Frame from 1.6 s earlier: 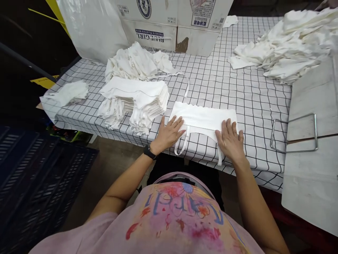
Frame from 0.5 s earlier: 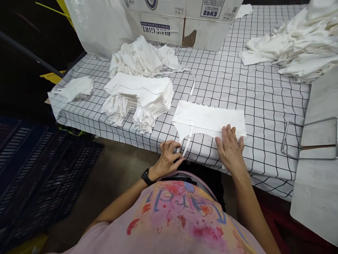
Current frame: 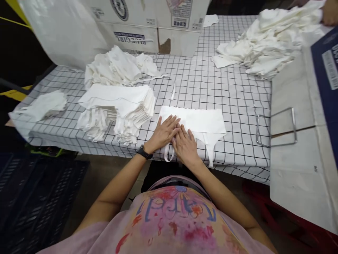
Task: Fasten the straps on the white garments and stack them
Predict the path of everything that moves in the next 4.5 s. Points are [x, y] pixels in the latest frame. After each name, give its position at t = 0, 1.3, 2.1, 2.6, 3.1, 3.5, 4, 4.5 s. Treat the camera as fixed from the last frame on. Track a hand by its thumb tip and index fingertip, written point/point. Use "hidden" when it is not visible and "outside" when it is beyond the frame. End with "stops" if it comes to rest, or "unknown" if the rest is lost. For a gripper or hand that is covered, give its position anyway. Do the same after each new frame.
left hand: [177, 129]/[180, 120] [166, 114]/[165, 105] [164, 111]/[164, 105] [119, 106]/[117, 98] [105, 96]/[112, 94] [117, 99]/[120, 92] [115, 98]/[117, 90] [122, 103]/[123, 94]
right hand: [173, 139]/[174, 128] [215, 112]/[219, 113] unknown

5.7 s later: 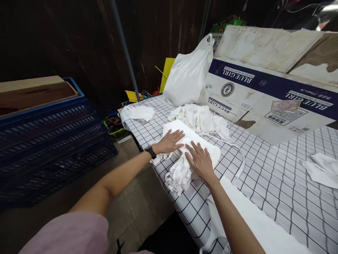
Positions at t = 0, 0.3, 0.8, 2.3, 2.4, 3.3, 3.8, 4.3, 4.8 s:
white camisole top with straps: [254, 224] [254, 224] [254, 224] [249, 223] [249, 221] [248, 213] [247, 213] [253, 224] [260, 232]
left hand: [184, 145]/[186, 135] [184, 135]/[185, 129] [182, 136]/[183, 130] [228, 182]/[233, 180] [227, 181]/[231, 179] [231, 180]/[226, 174] [230, 179]/[228, 171] [229, 180]/[230, 181] [224, 181]/[231, 178]
right hand: [186, 153]/[186, 144] [186, 152]/[186, 144] [184, 151]/[186, 142] [318, 253]/outside [317, 252]/outside [331, 253]/[327, 252] outside/[320, 242] outside outside

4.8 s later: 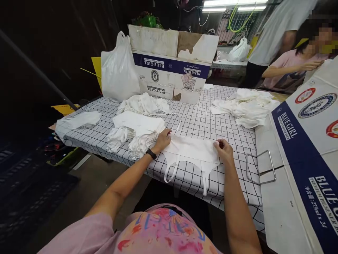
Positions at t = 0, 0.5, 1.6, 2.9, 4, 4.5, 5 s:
white camisole top with straps: [192, 150] [194, 151] [189, 141] [142, 114] [126, 117] [107, 141] [140, 126]
left hand: [169, 136]/[173, 133] [172, 138]/[174, 132] [154, 125]/[155, 121] [86, 98]/[79, 92] [56, 105]/[50, 100] [47, 114]/[48, 109] [117, 113]/[121, 109]
right hand: [215, 142]/[217, 142] [216, 142]/[216, 142] [226, 131]/[230, 130] [169, 95]/[177, 90] [154, 101]/[156, 99] [133, 127]/[141, 128] [154, 120]/[157, 122]

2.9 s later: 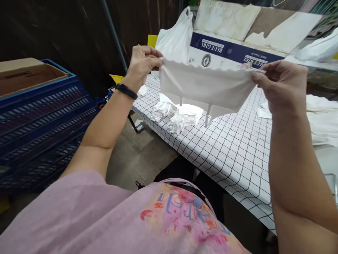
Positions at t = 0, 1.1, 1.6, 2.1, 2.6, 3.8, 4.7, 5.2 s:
white camisole top with straps: [205, 89] [185, 87] [163, 98] [182, 98] [186, 101] [189, 96] [193, 90] [191, 92]
left hand: [164, 64]/[163, 58] [143, 65]/[141, 60] [131, 73]/[133, 69] [164, 89]/[167, 88] [167, 91]/[171, 90] [174, 98]/[175, 99] [191, 115]/[193, 110] [191, 116]/[192, 110]
right hand: [247, 73]/[256, 71] [221, 79]/[227, 77] [195, 99]/[197, 103] [197, 103]/[198, 107] [201, 104]/[201, 106] [205, 103]/[204, 105] [206, 105]/[204, 107] [210, 115]/[209, 117]

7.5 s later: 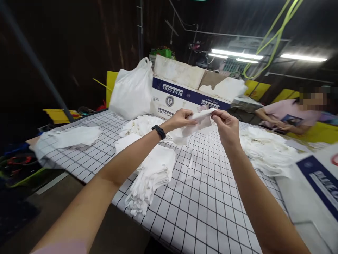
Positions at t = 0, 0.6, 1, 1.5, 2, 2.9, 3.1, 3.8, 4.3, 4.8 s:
white camisole top with straps: [196, 122] [272, 187] [264, 207] [260, 209] [227, 226] [224, 233] [223, 232] [224, 232] outside [216, 218]
left hand: [200, 123]/[192, 123] [281, 166]/[258, 160] [276, 182]/[265, 180] [236, 176]/[232, 176] [200, 211]/[200, 209] [191, 221]/[197, 222] [190, 219]/[196, 221] [191, 219]/[197, 221] [210, 205]/[210, 202] [191, 189]/[191, 190]
right hand: [213, 117]/[209, 114] [326, 180]/[326, 183] [308, 209]/[301, 201] [300, 226]/[287, 214] outside/[252, 246] [261, 253]/[255, 248] [260, 252]/[253, 247] [258, 251]/[251, 244] outside [250, 213]/[243, 207]

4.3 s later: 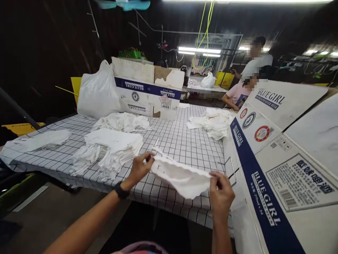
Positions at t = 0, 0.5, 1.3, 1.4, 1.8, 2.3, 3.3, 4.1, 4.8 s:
white camisole top with straps: [182, 177] [169, 171] [168, 167] [165, 164] [167, 163] [162, 150] [181, 138] [177, 135] [174, 140]
left hand: [153, 157]/[155, 157] [149, 157]/[150, 157] [152, 146]/[151, 148] [154, 142]/[152, 144] [168, 137]/[168, 138] [170, 134]/[170, 128] [147, 128]/[148, 124] [143, 123]/[141, 122] [146, 141]/[147, 135]
right hand: [215, 176]/[210, 173] [193, 162]/[190, 161] [192, 167]/[190, 165] [186, 169]/[185, 168] [166, 141]/[164, 133] [177, 123]/[172, 122] [218, 122]/[214, 120] [215, 125]/[211, 121] [204, 129]/[204, 129]

